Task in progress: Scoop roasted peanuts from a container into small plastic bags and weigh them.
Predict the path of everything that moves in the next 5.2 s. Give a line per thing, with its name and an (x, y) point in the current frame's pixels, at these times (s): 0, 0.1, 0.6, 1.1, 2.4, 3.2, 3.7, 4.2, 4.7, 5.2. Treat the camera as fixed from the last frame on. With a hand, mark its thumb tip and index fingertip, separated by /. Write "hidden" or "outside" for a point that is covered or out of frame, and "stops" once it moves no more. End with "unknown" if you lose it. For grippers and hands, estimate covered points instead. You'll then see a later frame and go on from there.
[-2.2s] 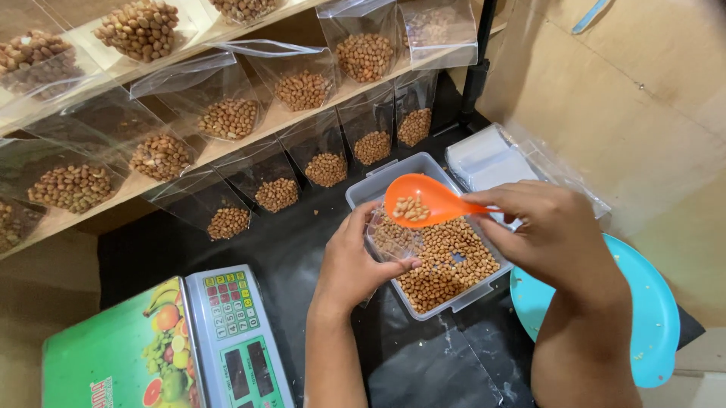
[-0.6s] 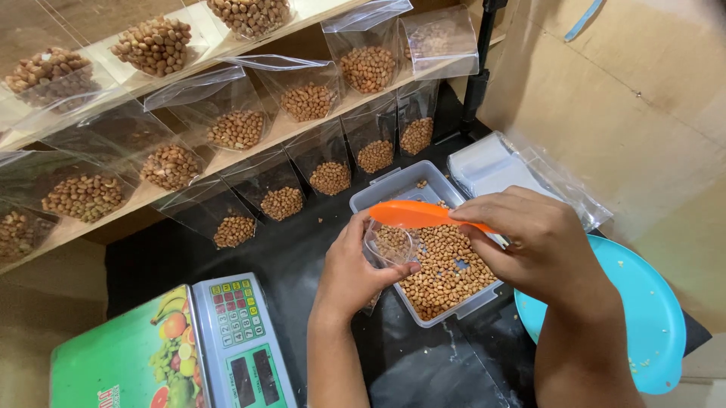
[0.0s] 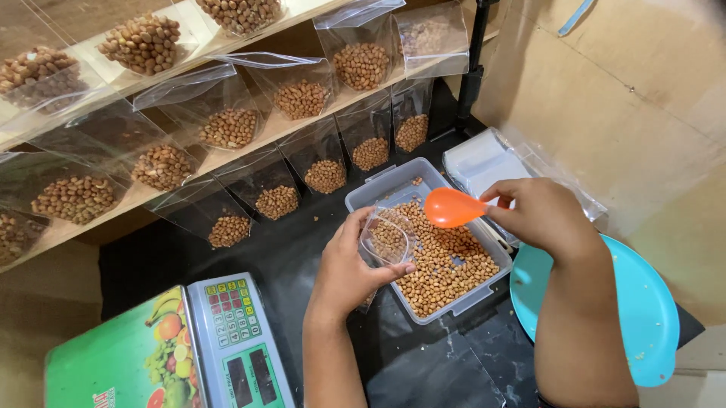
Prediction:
orange plastic scoop: (463, 209) (460, 212) (451, 222) (435, 244) (418, 243) (422, 248) (435, 240) (450, 209) stops
right hand: (488, 211)/(488, 199) (483, 215)/(480, 203) (476, 224)/(468, 214) (458, 240)/(451, 232) (441, 242)/(433, 232) (444, 244)/(435, 236) (461, 237)/(451, 230) (480, 212)/(475, 207) stops

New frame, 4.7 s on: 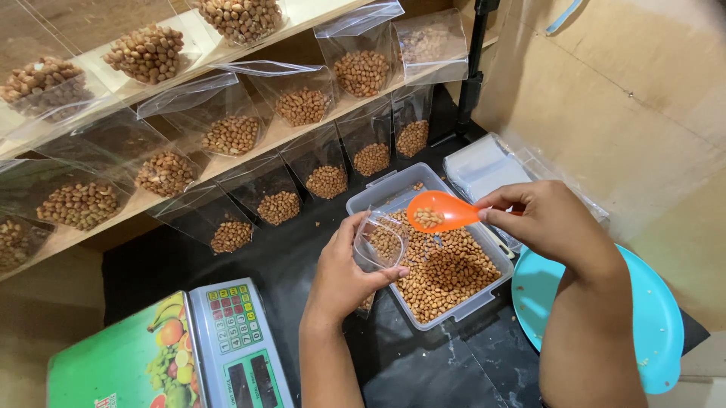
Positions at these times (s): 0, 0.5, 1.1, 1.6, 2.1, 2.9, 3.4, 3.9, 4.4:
orange plastic scoop: (453, 212) (452, 215) (453, 211) (445, 197) (418, 206) (427, 198) (451, 236) (436, 270) (431, 248)
right hand: (488, 217)/(479, 209) (484, 217)/(478, 213) (486, 215)/(481, 207) (477, 204)/(476, 192) (446, 216)/(446, 205) (458, 206)/(462, 196) (477, 234)/(469, 226) (458, 259)/(450, 254) (456, 243)/(450, 237)

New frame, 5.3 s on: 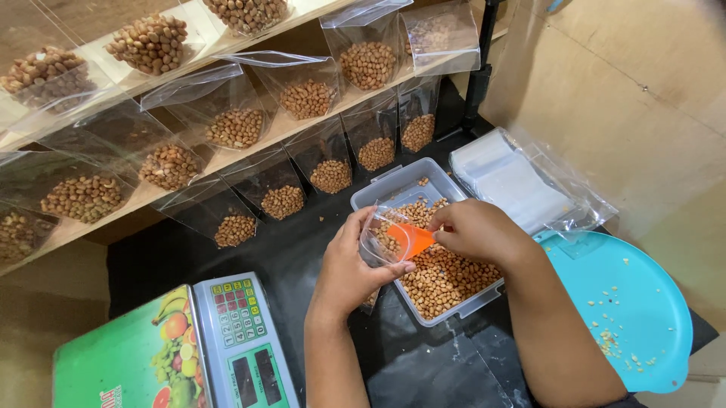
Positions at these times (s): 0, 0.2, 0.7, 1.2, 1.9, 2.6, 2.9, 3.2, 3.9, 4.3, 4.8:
orange plastic scoop: (417, 239) (423, 239) (449, 242) (433, 254) (444, 220) (460, 196) (462, 192) (447, 187) (439, 208) (452, 228) (427, 237)
right hand: (440, 237)/(434, 231) (447, 237)/(441, 231) (476, 238)/(474, 236) (456, 246)/(451, 243) (474, 218)/(473, 217) (493, 199)/(489, 196) (499, 197)/(497, 191) (480, 196)/(480, 188) (469, 211)/(458, 201) (483, 226)/(473, 216) (452, 234)/(441, 224)

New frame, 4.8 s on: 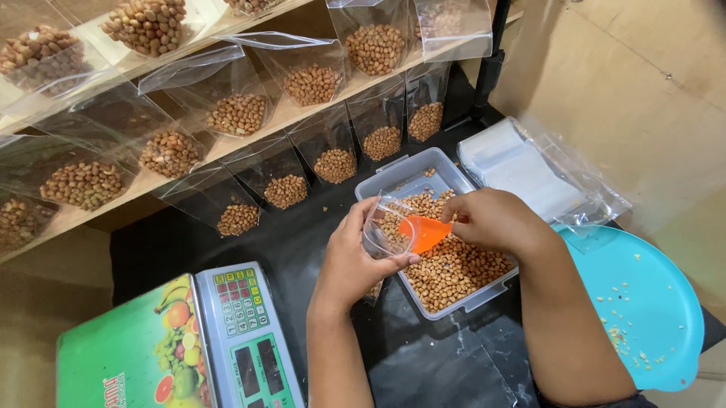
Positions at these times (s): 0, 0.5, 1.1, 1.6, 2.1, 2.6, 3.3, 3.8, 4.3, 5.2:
orange plastic scoop: (432, 231) (429, 235) (454, 185) (440, 186) (434, 198) (468, 189) (451, 244) (430, 241) (442, 241) (442, 241)
clear zip bag of peanuts: (387, 235) (387, 234) (387, 235) (388, 237) (388, 239) (383, 235) (368, 235) (354, 236) (353, 233) (406, 231)
left hand: (418, 261)/(378, 198) (416, 260)/(378, 199) (415, 261)/(376, 199) (418, 258)/(379, 199) (420, 260)/(377, 200) (414, 257)/(372, 199) (400, 247)/(358, 195) (390, 241)/(336, 190) (371, 247)/(318, 192) (342, 262)/(338, 234)
right hand: (457, 228)/(447, 218) (456, 232)/(446, 226) (489, 195)/(484, 184) (483, 206)/(480, 190) (474, 219)/(474, 202) (504, 202)/(502, 189) (481, 240)/(470, 229) (444, 250)/(437, 215) (377, 298)/(365, 215) (439, 260)/(408, 230)

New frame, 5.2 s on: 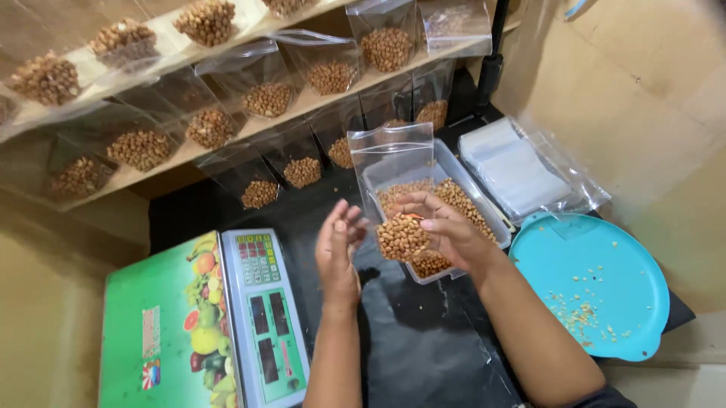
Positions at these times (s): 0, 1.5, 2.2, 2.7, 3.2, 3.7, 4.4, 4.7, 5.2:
clear zip bag of peanuts: (397, 198) (383, 208) (391, 202) (379, 202) stops
left hand: (339, 223)/(338, 202) (367, 249)/(373, 237) (388, 259)/(379, 232) (393, 262)/(374, 231) (394, 259)/(371, 233) (388, 257)/(367, 233) (393, 257)/(371, 233) stops
right hand: (424, 223)/(400, 200) (416, 219)/(392, 204) (422, 214)/(401, 202) (421, 216)/(404, 202) (407, 236)/(399, 202) (407, 243)/(400, 201) stops

